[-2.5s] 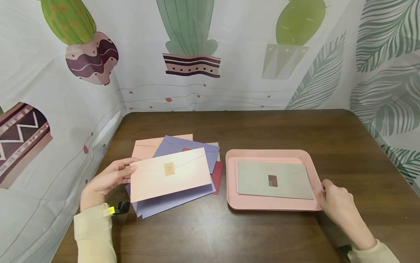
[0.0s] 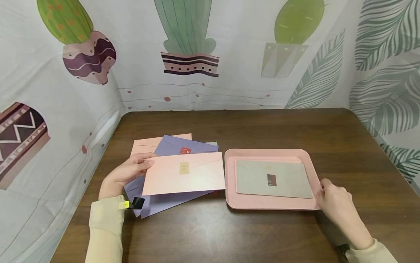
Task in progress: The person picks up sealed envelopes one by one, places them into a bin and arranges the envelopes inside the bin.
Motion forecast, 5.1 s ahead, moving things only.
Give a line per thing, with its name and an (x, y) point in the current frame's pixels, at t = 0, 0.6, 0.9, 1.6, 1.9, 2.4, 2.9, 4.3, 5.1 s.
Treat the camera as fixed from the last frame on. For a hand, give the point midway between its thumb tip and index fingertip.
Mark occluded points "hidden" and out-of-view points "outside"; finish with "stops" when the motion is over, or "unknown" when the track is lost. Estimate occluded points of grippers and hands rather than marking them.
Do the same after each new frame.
pink envelope with plain tan sticker: (184, 174) (188, 172) (192, 171) (198, 171) (201, 171) (206, 173) (210, 171) (225, 170) (236, 171)
left hand: (155, 162) (159, 160) (162, 158) (168, 158) (171, 159) (176, 159) (180, 156) (195, 157) (206, 156)

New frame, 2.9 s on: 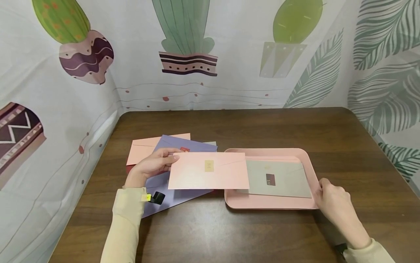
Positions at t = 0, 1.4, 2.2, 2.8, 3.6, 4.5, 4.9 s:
pink envelope with plain tan sticker: (209, 171) (224, 170) (235, 170) (248, 170) (265, 173) (271, 177) (271, 177)
left hand: (179, 156) (194, 157) (205, 156) (216, 155) (231, 157) (180, 144) (164, 142)

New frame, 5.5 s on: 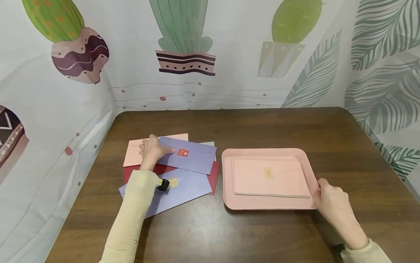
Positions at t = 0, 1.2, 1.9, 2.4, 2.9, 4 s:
purple envelope with red heart sticker: (183, 156) (181, 160) (180, 169) (178, 170) (178, 171) (194, 171)
left hand: (161, 145) (158, 148) (150, 159) (144, 163) (144, 163) (157, 161)

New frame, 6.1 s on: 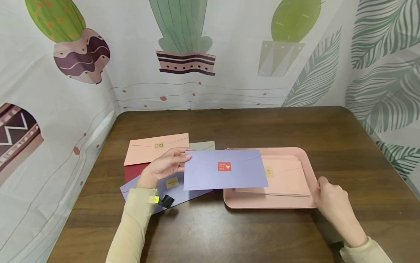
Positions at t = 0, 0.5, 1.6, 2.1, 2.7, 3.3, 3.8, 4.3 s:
purple envelope with red heart sticker: (225, 169) (231, 170) (240, 170) (243, 169) (248, 169) (253, 171) (257, 172) (263, 172)
left hand: (189, 156) (195, 155) (204, 155) (207, 154) (213, 154) (219, 155) (223, 155) (228, 157)

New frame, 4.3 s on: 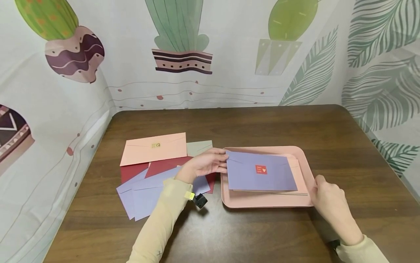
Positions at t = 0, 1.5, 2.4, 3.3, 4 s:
purple envelope with red heart sticker: (261, 172) (268, 177) stops
left hand: (226, 157) (175, 145) (134, 145) (131, 146) (122, 146)

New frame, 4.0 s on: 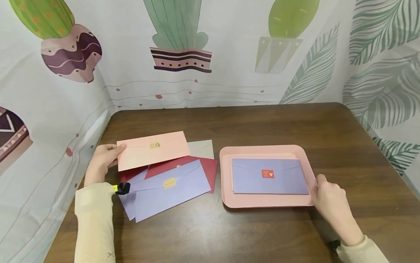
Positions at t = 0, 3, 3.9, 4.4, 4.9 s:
pink envelope with gold picture sticker: (154, 150) hidden (181, 163) (188, 165) (193, 165)

